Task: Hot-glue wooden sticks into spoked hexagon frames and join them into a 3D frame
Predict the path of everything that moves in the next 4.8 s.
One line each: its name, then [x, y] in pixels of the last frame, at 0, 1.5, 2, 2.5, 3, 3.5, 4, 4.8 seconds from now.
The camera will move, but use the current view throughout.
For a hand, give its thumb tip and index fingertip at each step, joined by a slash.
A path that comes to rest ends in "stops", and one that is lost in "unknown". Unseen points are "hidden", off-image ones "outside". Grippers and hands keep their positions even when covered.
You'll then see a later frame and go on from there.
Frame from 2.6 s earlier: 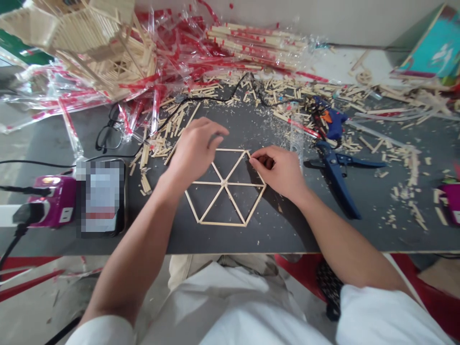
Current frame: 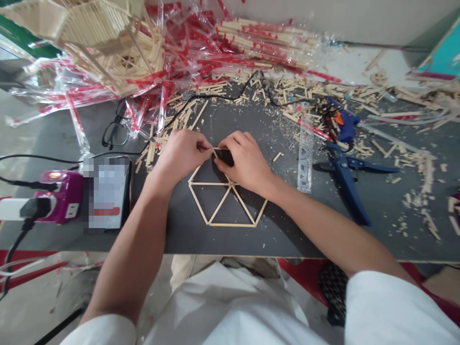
blue hot glue gun: [344, 123] [344, 123] [344, 123] [344, 123] [341, 121] [340, 119] [351, 112] [378, 97]
left hand: [209, 152]/[212, 153] [209, 152]/[213, 154] [210, 151]/[211, 151] [208, 149]/[211, 147] [208, 142]/[209, 139] [206, 133]/[206, 134] unknown
right hand: [220, 158]/[217, 153] [220, 158]/[219, 153] [219, 158]/[218, 152] [216, 159]/[218, 151] [295, 105]/[308, 105] [332, 133]/[348, 120] unknown

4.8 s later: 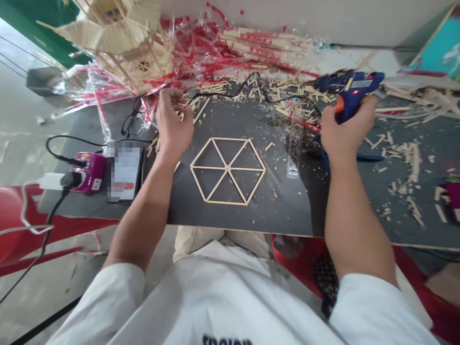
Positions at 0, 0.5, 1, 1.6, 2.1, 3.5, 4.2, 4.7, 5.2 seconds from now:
blue hot glue gun: [354, 90] [307, 103] [286, 113] [283, 114] [283, 114] [241, 97] [234, 106] [234, 105] [239, 104]
left hand: [196, 100]/[186, 98] [205, 120]/[204, 112] [208, 127]/[212, 121] [209, 128]/[212, 123] [210, 128]/[213, 124] [200, 131]/[206, 121] stops
right hand: [330, 117]/[351, 104] [288, 121]/[303, 112] [278, 128]/[284, 120] [277, 125]/[283, 118] [278, 123]/[283, 119] [241, 113]/[243, 104] [236, 117]/[236, 107] [235, 116]/[237, 109] [241, 114]/[244, 110]

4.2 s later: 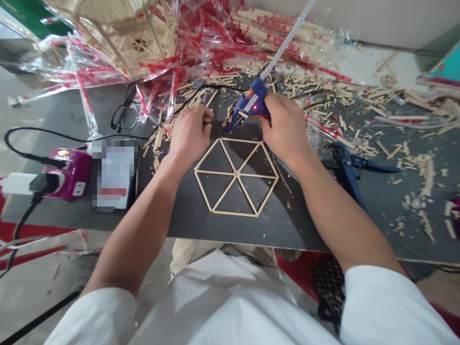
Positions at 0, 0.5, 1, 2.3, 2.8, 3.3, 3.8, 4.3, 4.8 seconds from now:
blue hot glue gun: [250, 103] [251, 103] [255, 101] [446, 166] outside [437, 151] [406, 147] [394, 134] [398, 121]
left hand: [208, 130]/[214, 119] [207, 128]/[213, 120] [207, 128]/[214, 119] [219, 124]/[219, 118] [220, 125]/[220, 118] [219, 123]/[220, 114] [221, 116]/[214, 114] [192, 96]/[194, 107] unknown
right hand: [250, 116]/[249, 104] [248, 115]/[251, 107] [256, 113]/[260, 109] [315, 152]/[331, 148] [318, 134]/[338, 129] [317, 142]/[336, 131] [315, 142]/[334, 129] [316, 138]/[339, 121] [329, 132]/[357, 118]

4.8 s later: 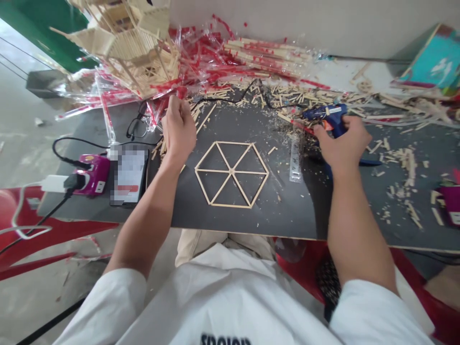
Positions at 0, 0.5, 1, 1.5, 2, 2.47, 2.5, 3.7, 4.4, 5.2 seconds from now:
right hand: [315, 133]/[337, 119] [332, 130]/[348, 115] unknown

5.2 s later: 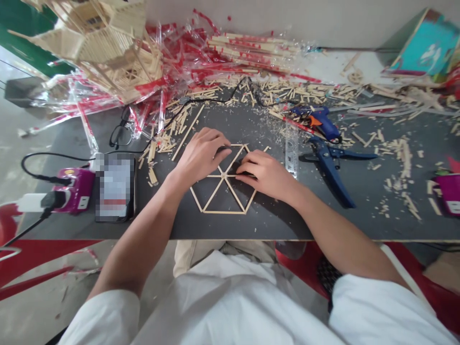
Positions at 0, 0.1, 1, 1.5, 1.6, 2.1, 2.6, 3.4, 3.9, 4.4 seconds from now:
blue hot glue gun: [321, 122] [321, 122] [318, 119] [330, 105] [320, 107] [281, 122] [278, 122] [286, 122] [307, 116] [318, 119]
left hand: [227, 150]/[231, 148] [233, 156]/[236, 151] [236, 160]/[243, 156] [236, 160]/[243, 156] [236, 160]/[242, 155] [236, 160]/[243, 155] [237, 160]/[242, 155] [237, 160]/[242, 155] [225, 140]/[230, 134] [183, 89]/[186, 91]
right hand: [236, 177]/[236, 176] [236, 176]/[237, 176] [304, 125]/[325, 116] [309, 121]/[327, 108] [298, 125]/[316, 109] [277, 138]/[280, 128] [276, 137]/[277, 126] [282, 137]/[283, 125] [293, 134]/[314, 114] [308, 129]/[322, 115]

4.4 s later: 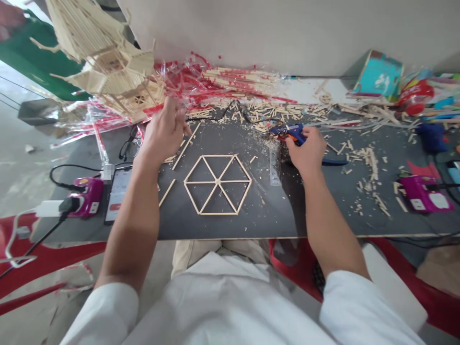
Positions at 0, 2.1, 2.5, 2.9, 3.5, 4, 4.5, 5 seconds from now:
blue hot glue gun: [293, 133] [305, 137] stops
long wooden stick: [186, 146] [198, 132] [221, 129] [226, 140] [237, 130] [233, 140] [231, 143] [229, 143]
left hand: [183, 114]/[185, 115] [188, 141]/[189, 142] [211, 133]/[213, 133] [220, 141]/[223, 143] [210, 140]/[211, 127] [221, 154]/[222, 155] stops
right hand: [288, 141]/[299, 130] [279, 139]/[280, 131] [255, 142]/[249, 129] [243, 143]/[236, 142] [247, 150]/[246, 153] [238, 159]/[240, 163] stops

